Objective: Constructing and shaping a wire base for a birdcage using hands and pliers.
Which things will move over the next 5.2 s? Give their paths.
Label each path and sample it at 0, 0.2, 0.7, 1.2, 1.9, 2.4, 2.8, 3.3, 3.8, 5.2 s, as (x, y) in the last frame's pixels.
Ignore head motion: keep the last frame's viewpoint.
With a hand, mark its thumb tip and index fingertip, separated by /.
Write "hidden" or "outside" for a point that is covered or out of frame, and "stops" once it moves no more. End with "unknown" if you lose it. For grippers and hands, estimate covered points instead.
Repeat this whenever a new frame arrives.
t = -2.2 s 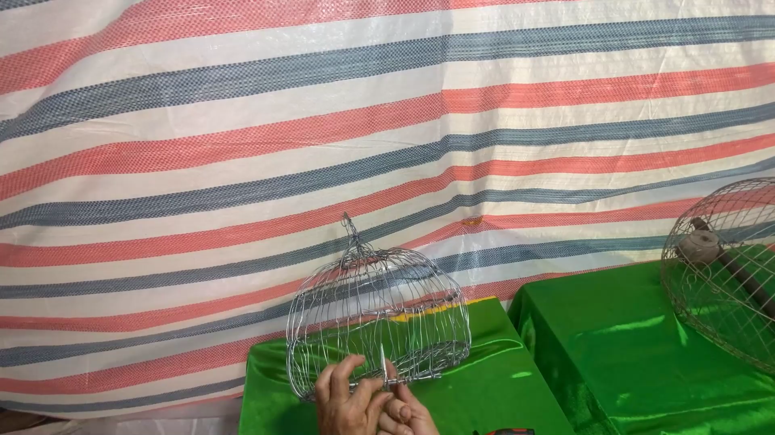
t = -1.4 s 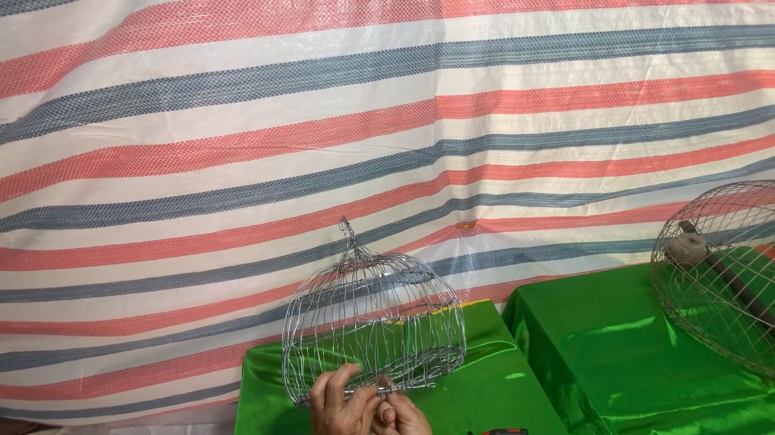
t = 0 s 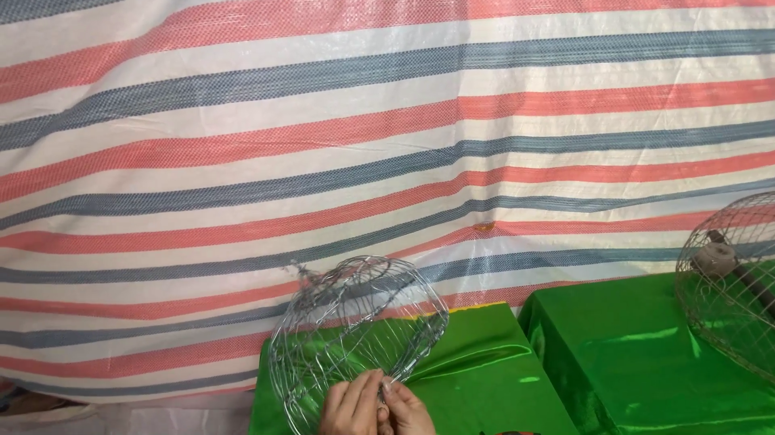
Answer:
silver wire birdcage: (356, 337) (365, 336) (364, 331) (368, 328) (368, 332) (372, 332) stops
right hand: (383, 388)/(376, 380) (381, 399)/(374, 391) (369, 408)/(367, 389) (372, 399)/(376, 396) (380, 403)/(385, 395) (382, 405)/(381, 400) (384, 407)/(384, 407) (382, 417)/(389, 393) (369, 394)/(375, 392) (373, 409)/(379, 399)

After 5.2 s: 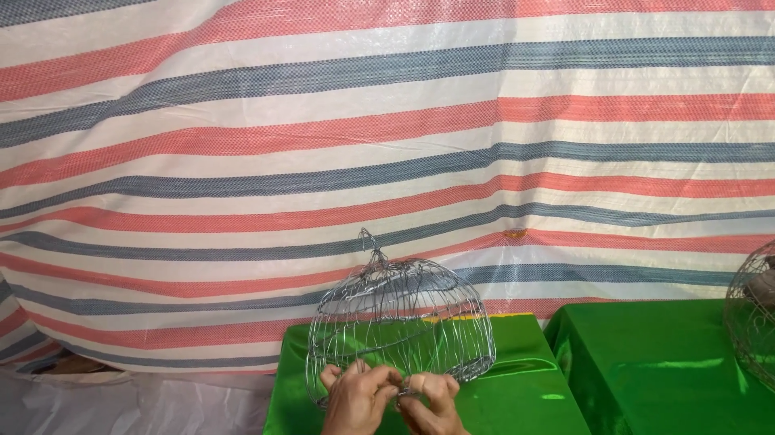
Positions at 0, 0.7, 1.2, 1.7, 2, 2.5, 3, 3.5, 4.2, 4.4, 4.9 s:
silver wire birdcage: (398, 329) (399, 331) (405, 335) (407, 334) (403, 334) (398, 333) (397, 334) (396, 332) (385, 331) (378, 335) (381, 337)
left hand: (400, 392)/(398, 384) (397, 382)/(388, 388) (394, 393)/(394, 397) (385, 392)/(390, 400) (395, 394)/(393, 384) (394, 390)/(396, 378) (402, 388)/(393, 391) (404, 384)/(396, 393) (396, 398)/(388, 383) (395, 390)/(394, 382) (399, 393)/(392, 376)
right hand: (390, 406)/(397, 397) (390, 411)/(396, 395) (385, 405)/(394, 399) (387, 409)/(397, 394) (390, 412)/(404, 396) (384, 407)/(399, 358) (386, 413)/(396, 377) (383, 404)/(394, 390) (390, 392)/(395, 384) (393, 391)/(397, 383) (399, 395)/(406, 379)

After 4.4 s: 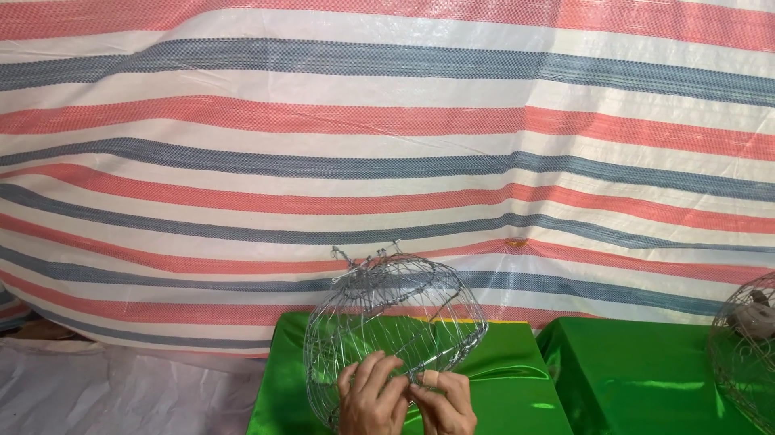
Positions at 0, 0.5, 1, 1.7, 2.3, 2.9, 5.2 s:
silver wire birdcage: (391, 335) (393, 336) (400, 338) (404, 341) (414, 342) (418, 341) (406, 337)
left hand: (404, 391)/(405, 384) (406, 394)/(402, 377) (411, 402)/(409, 394) (422, 419)/(413, 392) (420, 425)/(418, 406) (406, 415)/(417, 403) (419, 396)/(404, 390)
right hand: (404, 393)/(410, 386) (410, 398)/(418, 382) (411, 407)/(418, 385) (411, 413)/(420, 389) (421, 434)/(434, 385) (417, 414)/(425, 398) unknown

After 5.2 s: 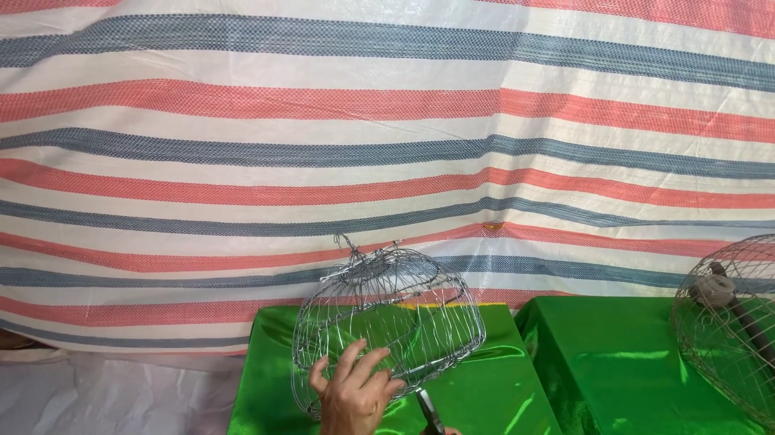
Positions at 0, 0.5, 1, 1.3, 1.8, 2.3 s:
red-handled pliers: hidden (436, 397) (442, 384) stops
left hand: (401, 384)/(387, 379) (398, 383)/(386, 372) (397, 377)/(395, 356) (397, 370)/(403, 346) (398, 371)/(405, 336) (390, 362)/(402, 339)

